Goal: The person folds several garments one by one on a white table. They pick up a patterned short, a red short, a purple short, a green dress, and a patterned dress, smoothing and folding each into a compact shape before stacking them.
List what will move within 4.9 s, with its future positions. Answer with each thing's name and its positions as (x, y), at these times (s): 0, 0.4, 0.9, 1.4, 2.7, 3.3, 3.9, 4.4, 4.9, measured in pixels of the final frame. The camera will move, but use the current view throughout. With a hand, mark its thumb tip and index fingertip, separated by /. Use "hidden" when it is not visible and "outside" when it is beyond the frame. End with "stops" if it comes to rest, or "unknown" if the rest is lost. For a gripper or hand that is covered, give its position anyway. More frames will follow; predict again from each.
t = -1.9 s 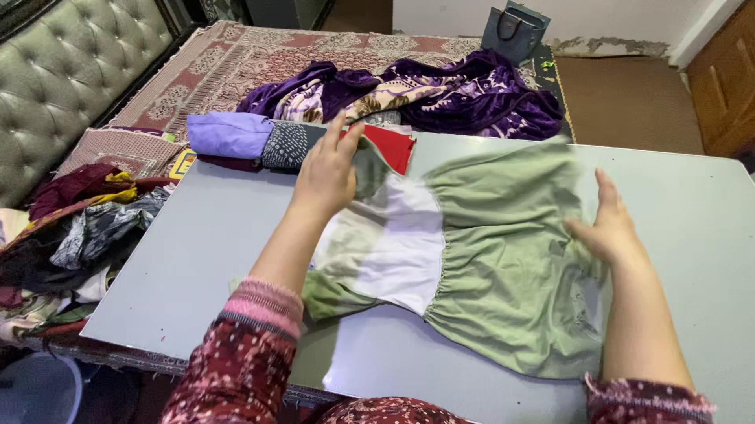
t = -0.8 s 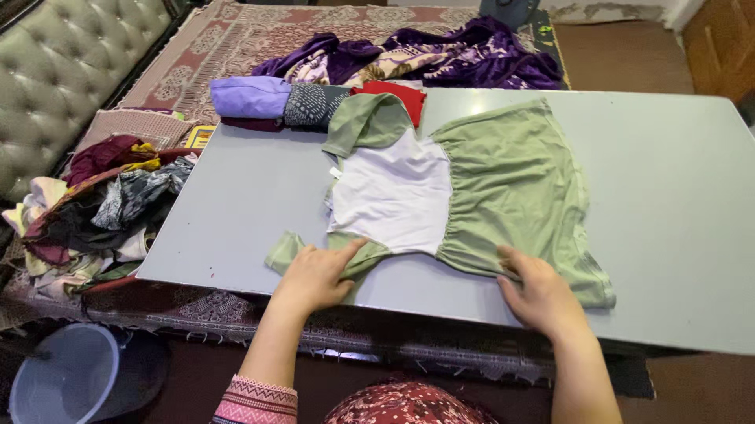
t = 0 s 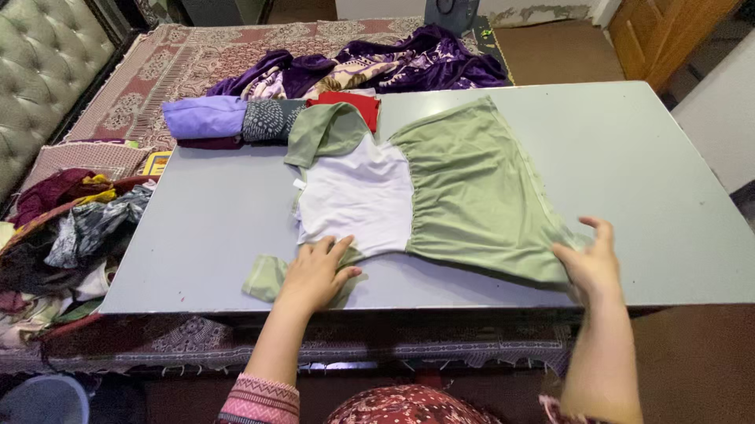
green and white dress: (419, 198) (425, 204) (441, 203) (429, 205) (435, 202) (434, 207) (430, 201) (427, 204) (426, 195)
left hand: (358, 271)/(350, 236) (382, 236)/(373, 223) (444, 210)/(439, 178) (437, 213)/(429, 182) (438, 213)/(419, 178) (423, 177)/(415, 169) (418, 161)/(399, 140) (417, 165)/(397, 144) (398, 219)/(382, 192)
right hand: (554, 254)/(587, 227) (557, 223)/(583, 192) (537, 175)/(567, 152) (559, 191)/(592, 161) (471, 221)/(485, 184) (544, 147)/(540, 129) (519, 105)/(534, 83) (504, 163)/(513, 132) (481, 202)/(493, 163)

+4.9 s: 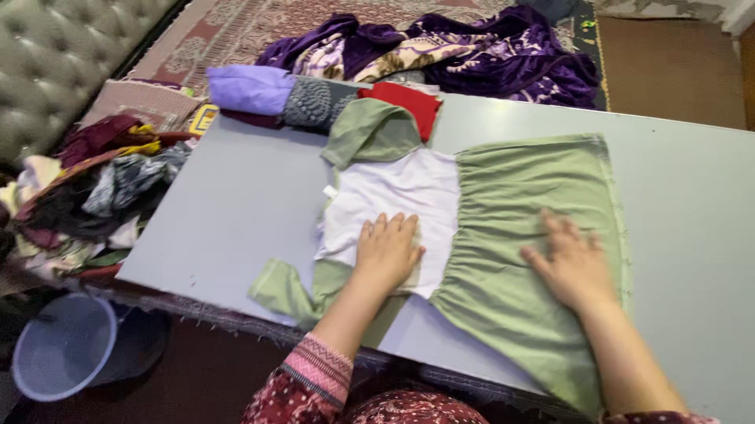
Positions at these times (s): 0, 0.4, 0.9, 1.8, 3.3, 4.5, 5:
green and white dress: (460, 230) (458, 239) (449, 252) (465, 242) (467, 232) (466, 219) (485, 217)
left hand: (422, 249)/(412, 215) (287, 272)/(289, 248) (262, 273)/(263, 265) (347, 253)/(346, 223) (392, 263)/(398, 254) (340, 158)/(337, 130) (433, 207)/(435, 171)
right hand: (522, 251)/(548, 208) (486, 252)/(520, 212) (321, 291)/(321, 242) (495, 204)/(537, 179) (475, 230)/(467, 212) (406, 249)/(412, 212) (478, 189)/(451, 185)

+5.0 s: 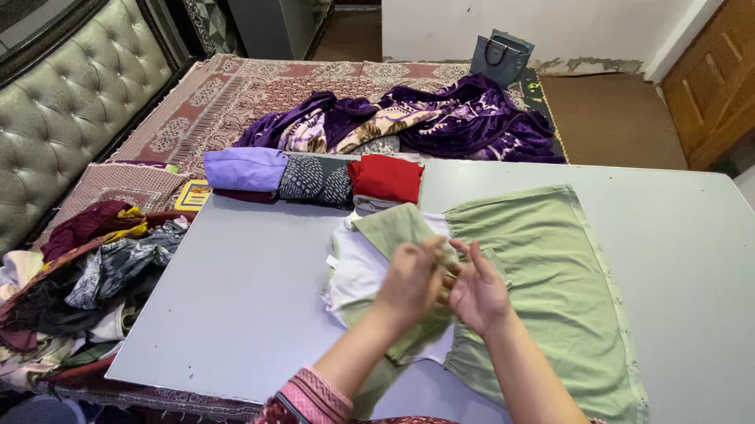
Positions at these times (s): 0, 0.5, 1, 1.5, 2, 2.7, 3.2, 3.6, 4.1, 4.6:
green and white dress: (490, 277) (480, 289) (482, 290) (486, 290) (488, 289) (486, 287) (490, 311) (490, 320) (477, 316) (482, 317)
left hand: (438, 272)/(437, 238) (396, 289)/(384, 257) (393, 286)/(386, 258) (423, 263)/(411, 228) (402, 236)/(389, 217) (402, 231)/(393, 220) (376, 267)/(385, 260) (375, 274)/(382, 267) (448, 286)/(440, 246) (446, 287)/(442, 250)
right hand: (478, 248)/(450, 245) (490, 268)/(515, 230) (512, 289)/(518, 255) (443, 303)/(445, 261) (545, 236)/(536, 201) (583, 207)/(566, 166) (632, 301)/(617, 256) (636, 327)/(616, 290) (502, 268)/(514, 236) (592, 272)/(606, 240)

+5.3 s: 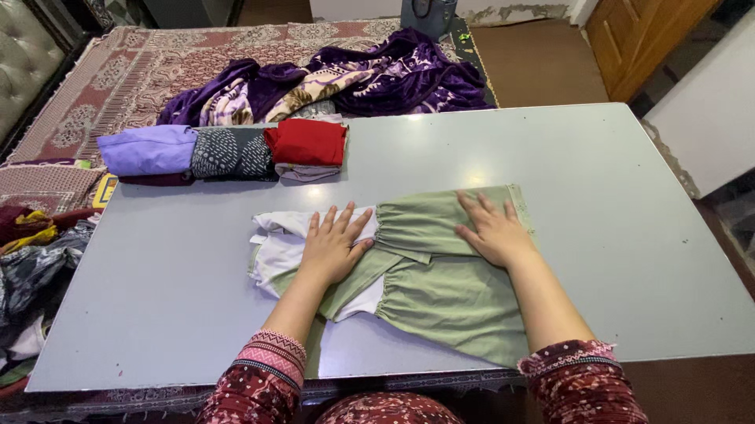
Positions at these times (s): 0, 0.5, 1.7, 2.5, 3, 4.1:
green and white dress: (407, 265) (405, 263) (403, 258) (404, 243) (404, 244) (404, 252)
left hand: (371, 242)/(369, 210) (369, 295)/(364, 247) (313, 291)/(325, 269) (326, 258)/(326, 236) (397, 264)/(384, 224) (274, 277)/(267, 272)
right hand: (463, 222)/(472, 188) (501, 280)/(507, 236) (546, 319)/(534, 281) (514, 230)/(518, 207) (425, 264)/(429, 225) (319, 269)/(312, 228)

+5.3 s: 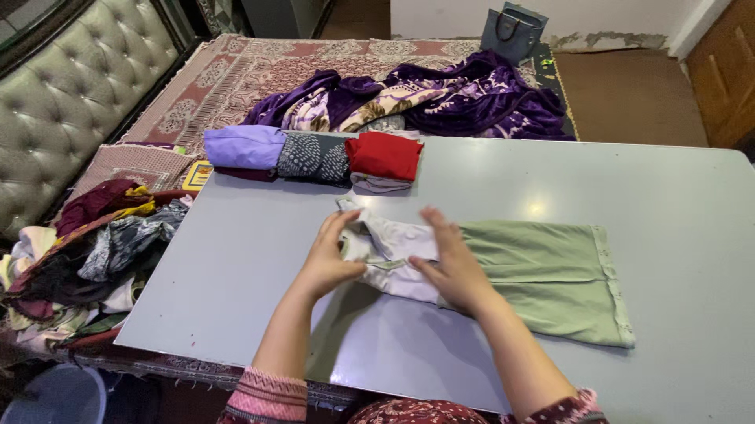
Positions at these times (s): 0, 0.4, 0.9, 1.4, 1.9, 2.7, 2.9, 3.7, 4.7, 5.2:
green and white dress: (484, 271) (519, 276) (522, 278) (514, 274) (519, 274) (543, 271) (544, 269) (538, 272) (535, 258) (534, 266)
left hand: (359, 267)/(355, 213) (463, 272)/(469, 224) (472, 262)/(478, 241) (423, 285)/(411, 244) (421, 281)/(426, 238) (542, 275)/(521, 227) (532, 268)/(527, 231) (474, 260)/(453, 240) (544, 268)/(543, 239) (536, 297)/(514, 246)
right hand: (412, 260)/(426, 211) (516, 260)/(561, 214) (525, 260)/(545, 230) (429, 269)/(434, 225) (438, 272)/(452, 233) (556, 245)/(561, 224) (550, 254)/(568, 227) (507, 273)/(522, 232) (568, 255)/(579, 229) (551, 268)/(560, 227)

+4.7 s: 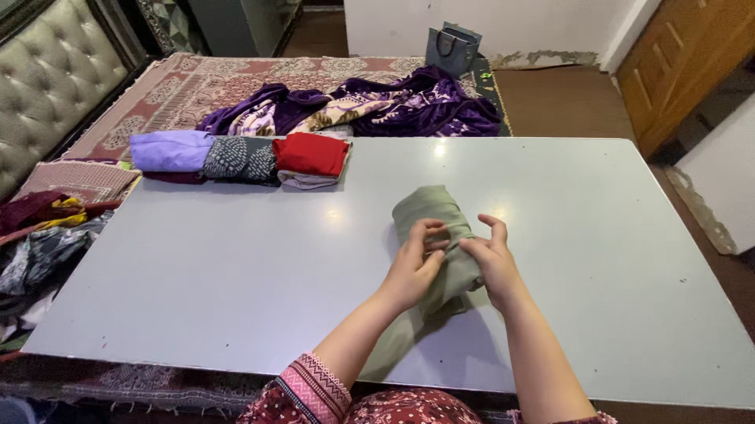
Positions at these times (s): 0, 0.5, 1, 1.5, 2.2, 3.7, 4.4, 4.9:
green and white dress: (439, 245) (440, 253) (433, 249) (370, 283) (204, 236) (172, 192) (191, 191) (191, 191)
left hand: (440, 251)/(439, 225) (443, 283)/(421, 235) (421, 277)/(381, 235) (321, 289)/(326, 226) (153, 215)/(123, 200) (134, 218)/(114, 197) outside (23, 279)/outside
right hand: (465, 239)/(480, 217) (450, 252)/(456, 215) (428, 252)/(445, 216) (398, 279)/(358, 210) (222, 211)/(244, 179) (162, 203)/(178, 172) (58, 250)/(43, 226) (56, 248)/(41, 213)

